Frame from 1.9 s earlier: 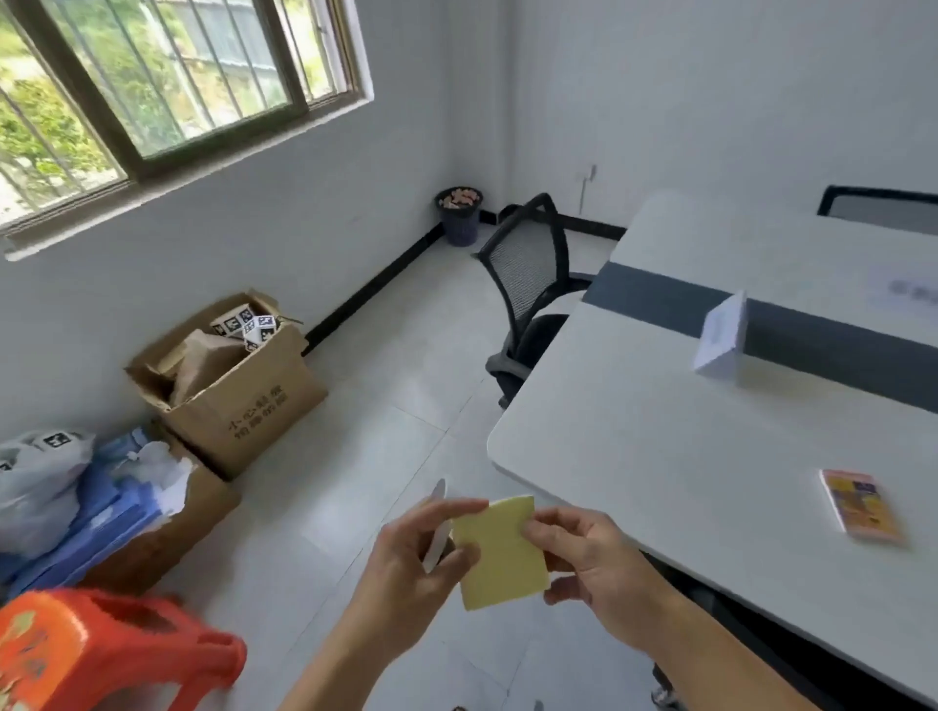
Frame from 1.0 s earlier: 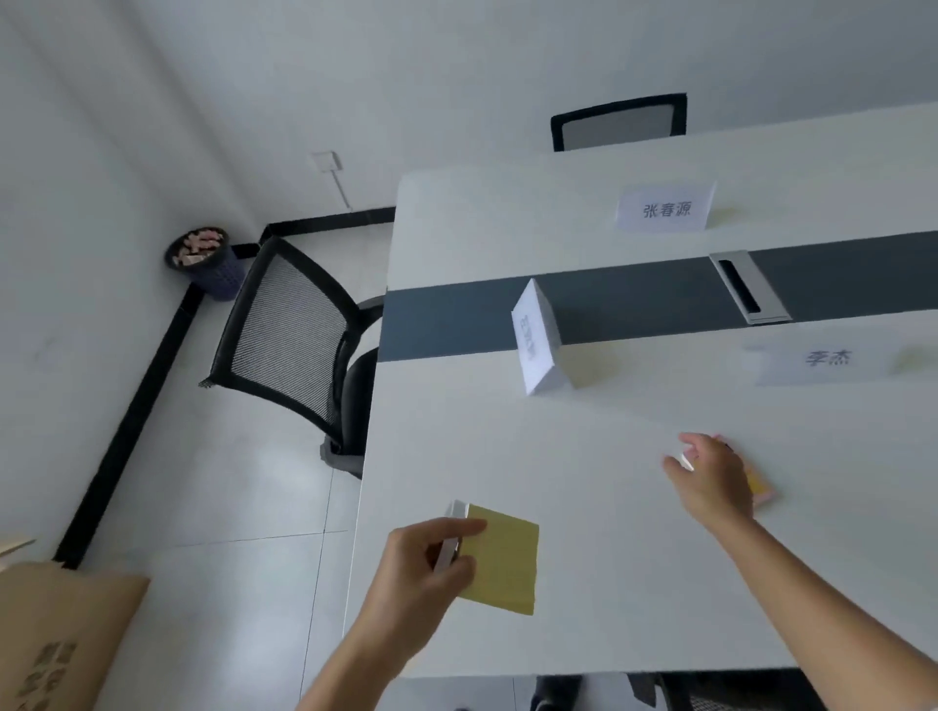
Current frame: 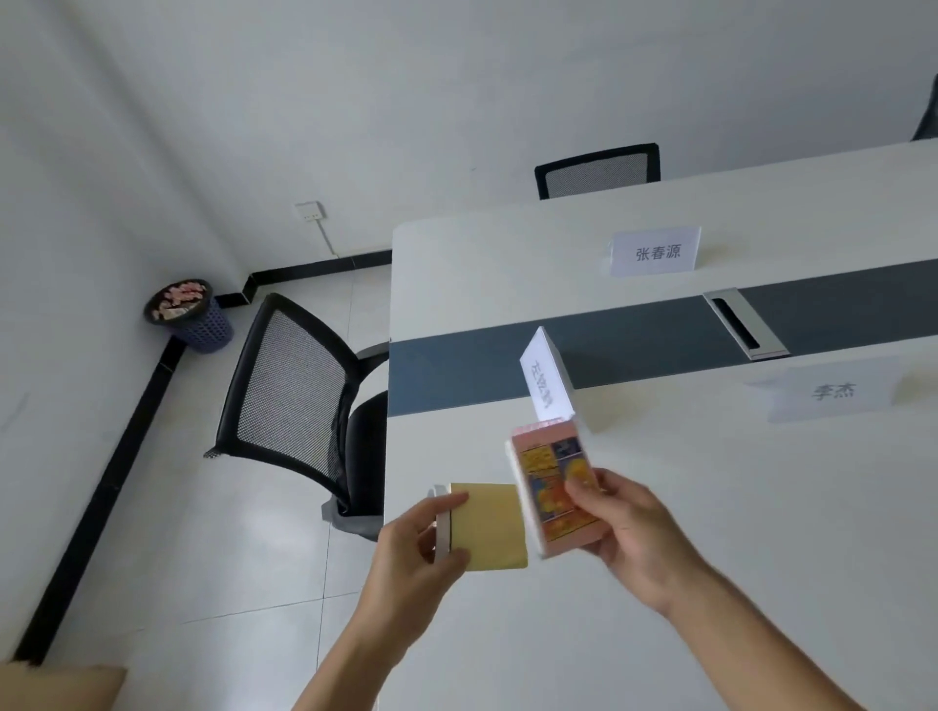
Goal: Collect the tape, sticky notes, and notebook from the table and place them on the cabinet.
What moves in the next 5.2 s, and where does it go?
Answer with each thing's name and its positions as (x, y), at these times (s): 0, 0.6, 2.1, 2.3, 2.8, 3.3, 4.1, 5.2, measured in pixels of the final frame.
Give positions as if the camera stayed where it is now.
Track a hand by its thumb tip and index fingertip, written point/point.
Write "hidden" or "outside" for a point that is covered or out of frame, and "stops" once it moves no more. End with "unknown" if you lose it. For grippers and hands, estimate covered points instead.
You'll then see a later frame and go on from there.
white tape roll: (441, 522) (365, 632) hidden hidden hidden hidden hidden outside
yellow sticky note pad: (488, 526) (392, 637) hidden hidden hidden hidden hidden outside
small pink spiral notebook: (557, 487) (414, 686) hidden hidden hidden hidden hidden outside
left hand: (467, 557)/(476, 505) (391, 667)/(375, 647) unknown
right hand: (565, 488)/(552, 485) (474, 600)/(454, 586) unknown

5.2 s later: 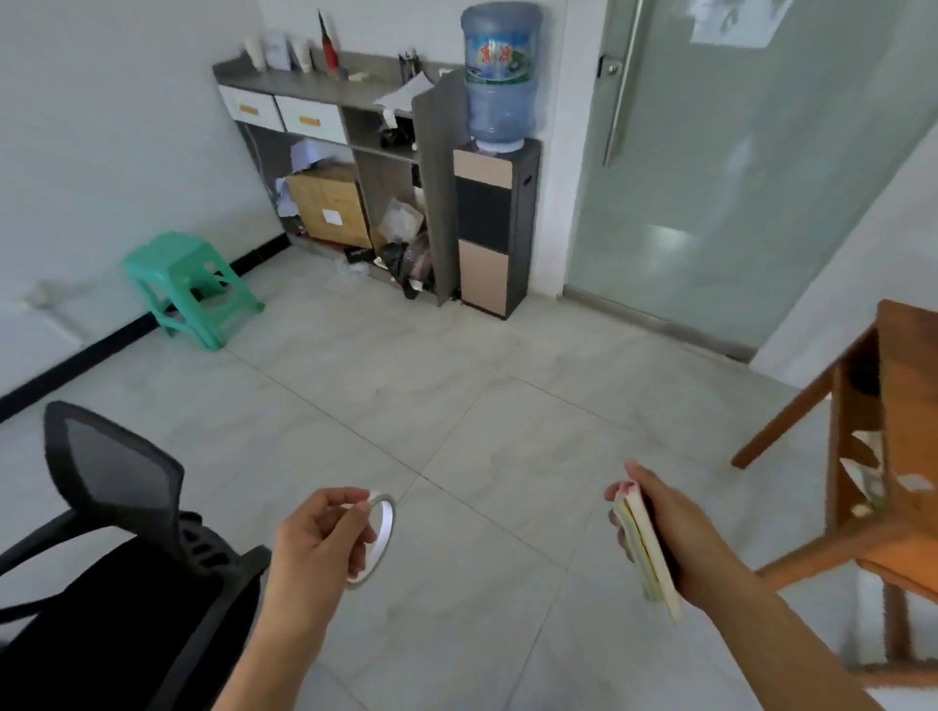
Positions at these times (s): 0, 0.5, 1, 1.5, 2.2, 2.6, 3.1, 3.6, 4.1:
white tape roll: (372, 537) (232, 338) (234, 226) (203, 187) (229, 106) (249, 85) (308, 57) (318, 62) (342, 53)
yellow sticky note pad: (638, 548) (435, 296) (374, 203) (311, 153) (315, 100) (315, 71) (340, 77) (357, 80) hidden
small pink spiral notebook: (654, 550) (443, 293) (379, 200) (314, 150) (318, 99) (318, 69) (345, 75) (364, 74) (360, 74)
left hand: (361, 510)/(371, 506) (223, 321)/(226, 317) (227, 218)/(231, 215) (194, 183)/(197, 180) (227, 100)/(230, 99) (247, 83)/(250, 78) (304, 59)/(308, 53) (314, 67)/(317, 59) (339, 55)/(345, 53)
right hand: (620, 465)/(604, 508) (421, 255)/(415, 281) (364, 174)/(359, 194) (296, 130)/(296, 147) (309, 79)/(310, 99) (310, 50)/(313, 70) (350, 69)/(347, 75) (365, 72)/(369, 79) (369, 64)/(368, 70)

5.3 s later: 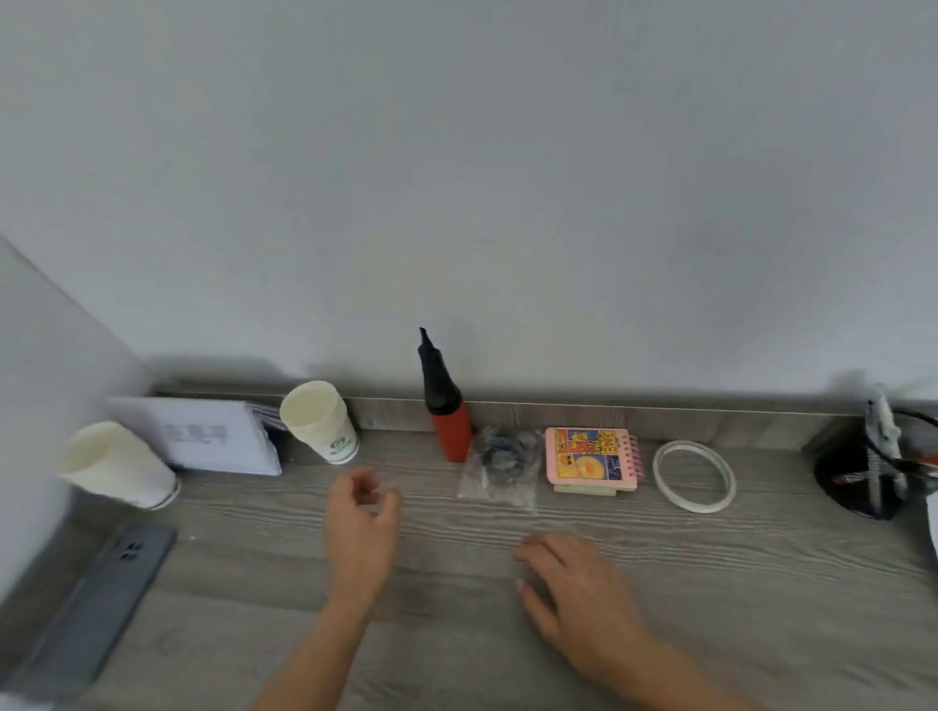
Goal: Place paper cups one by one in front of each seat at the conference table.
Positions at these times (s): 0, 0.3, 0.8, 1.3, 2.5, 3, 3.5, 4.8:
stack of paper cups: (321, 422) (318, 421) (348, 441) outside hidden hidden hidden hidden
left hand: (394, 487)/(379, 473) (351, 450)/(298, 427) (374, 466)/(332, 417) outside unknown
right hand: (522, 599)/(518, 570) (446, 596)/(461, 564) (446, 593)/(458, 555) outside unknown

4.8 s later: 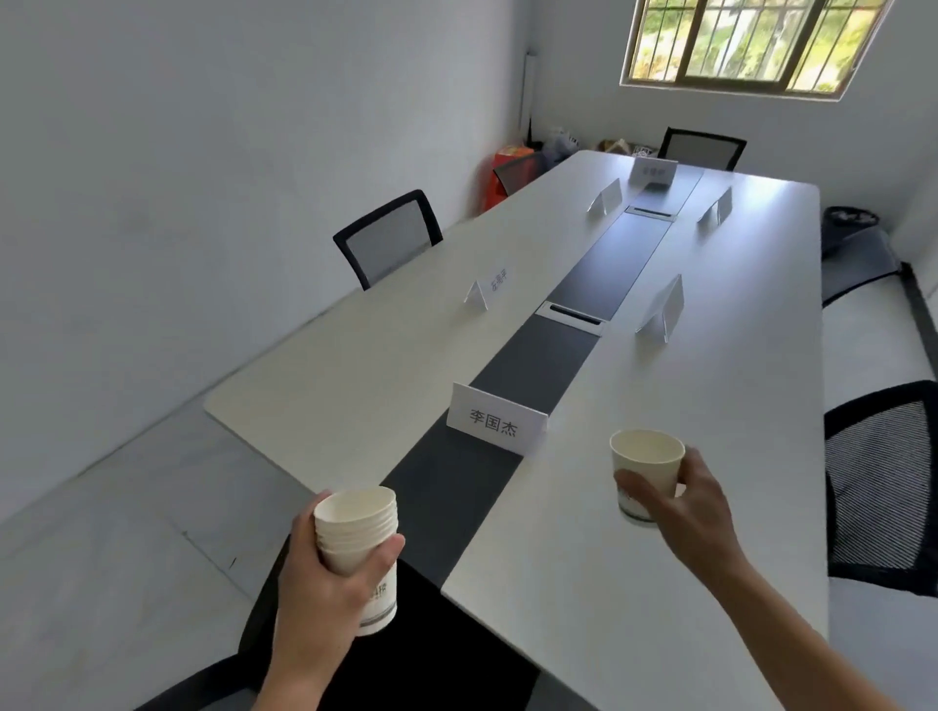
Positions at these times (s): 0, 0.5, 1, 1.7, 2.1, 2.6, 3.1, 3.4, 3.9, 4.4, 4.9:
stack of paper cups: (359, 557) (345, 503) (421, 461) (481, 467) (692, 557) outside outside outside outside outside (910, 238)
white paper cup: (645, 474) (570, 392) (581, 423) (581, 431) stops
left hand: (400, 553)/(343, 496) (379, 500)/(321, 467) (452, 464)/(401, 430) (512, 505)/(480, 436) (713, 624)/(699, 514) outside outside outside outside outside (925, 244)/(894, 224)
right hand: (619, 478)/(648, 454) (551, 396)/(576, 386) (565, 429)/(590, 414) (615, 485)/(616, 472) (764, 567)/(769, 563) outside outside outside outside outside outside

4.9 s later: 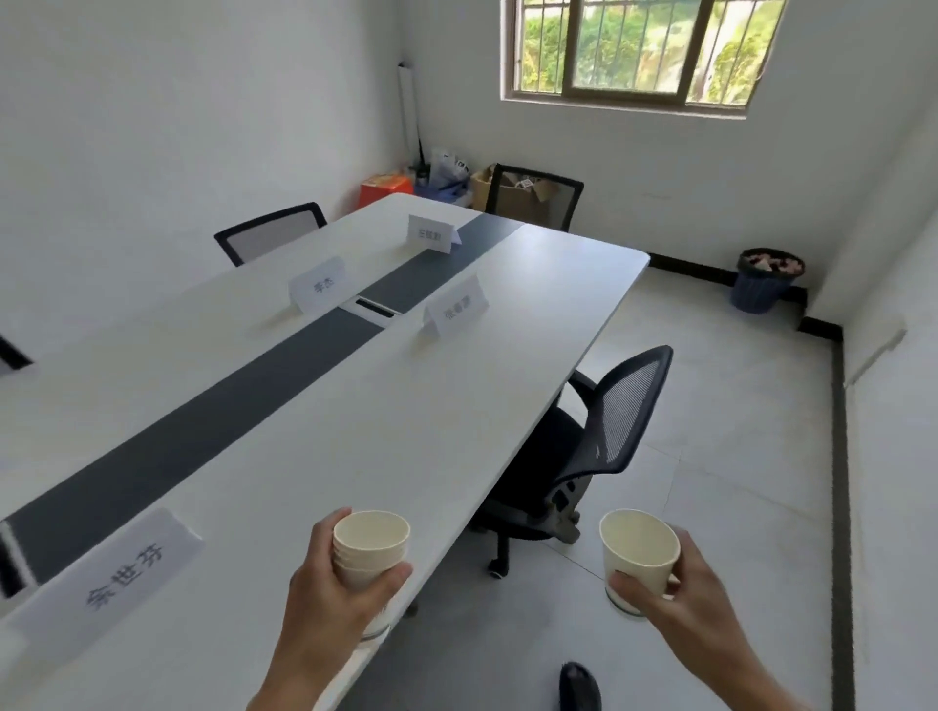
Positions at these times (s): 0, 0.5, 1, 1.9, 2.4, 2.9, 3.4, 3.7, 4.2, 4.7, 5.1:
stack of paper cups: (371, 564) (294, 529) (108, 573) (24, 615) (185, 478) (506, 491) (683, 431) (750, 377) (850, 302) (820, 251) (769, 197)
white paper cup: (638, 559) (460, 401) (291, 418) (212, 472) stops
white paper cup: hidden hidden hidden hidden hidden hidden (693, 442) (761, 390) (872, 318) (848, 234) (839, 186)
left hand: (409, 577)/(361, 517) (331, 515)/(262, 497) (151, 546)/(64, 550) (70, 592)/outside (226, 482)/(180, 462) (535, 527)/(514, 455) (693, 464)/(701, 400) (756, 409)/(773, 355) (864, 326)/(873, 281) (838, 262)/(825, 239) (784, 203)/(766, 190)
right hand: (609, 587)/(630, 538) (457, 420)/(451, 392) (283, 440)/(285, 409) (218, 494)/(230, 444) (313, 441)/(306, 434) (531, 491)/(537, 492) (709, 442)/(713, 440) (776, 393)/(782, 389) (903, 318)/(888, 317) (861, 232)/(849, 226) (845, 178)/(839, 180)

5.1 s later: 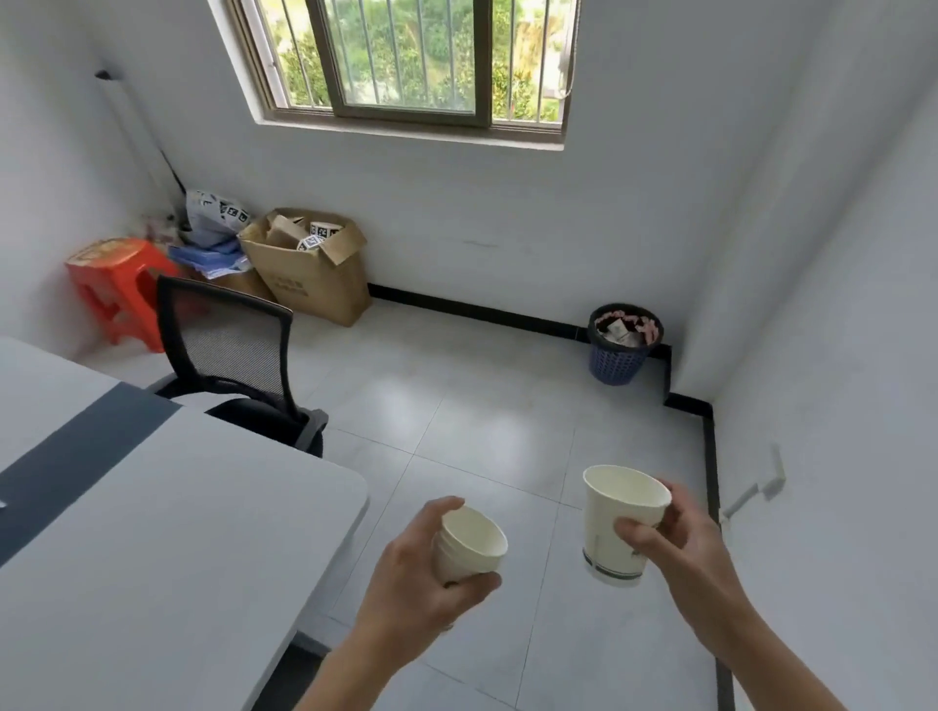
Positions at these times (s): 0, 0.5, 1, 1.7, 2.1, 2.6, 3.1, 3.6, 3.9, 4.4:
stack of paper cups: (466, 551) (314, 435) (107, 607) outside outside outside (205, 422) (348, 338) (354, 259) (345, 198)
white paper cup: (621, 522) (451, 370) (257, 409) outside outside outside outside outside hidden hidden
white paper cup: hidden hidden hidden hidden hidden hidden (224, 417) (361, 313) (368, 237) (378, 175)
left hand: (496, 583)/(466, 511) (348, 428)/(287, 408) (139, 565)/(40, 607) outside outside outside (249, 430)/(193, 393) (375, 338)/(350, 316) (375, 263)/(358, 242) (362, 205)/(346, 188)
right hand: (627, 536)/(624, 489) (440, 374)/(440, 363) (243, 423)/(238, 402) outside outside outside (240, 414)/(243, 414) (376, 309)/(366, 304) (371, 237)/(365, 223) (383, 172)/(381, 171)

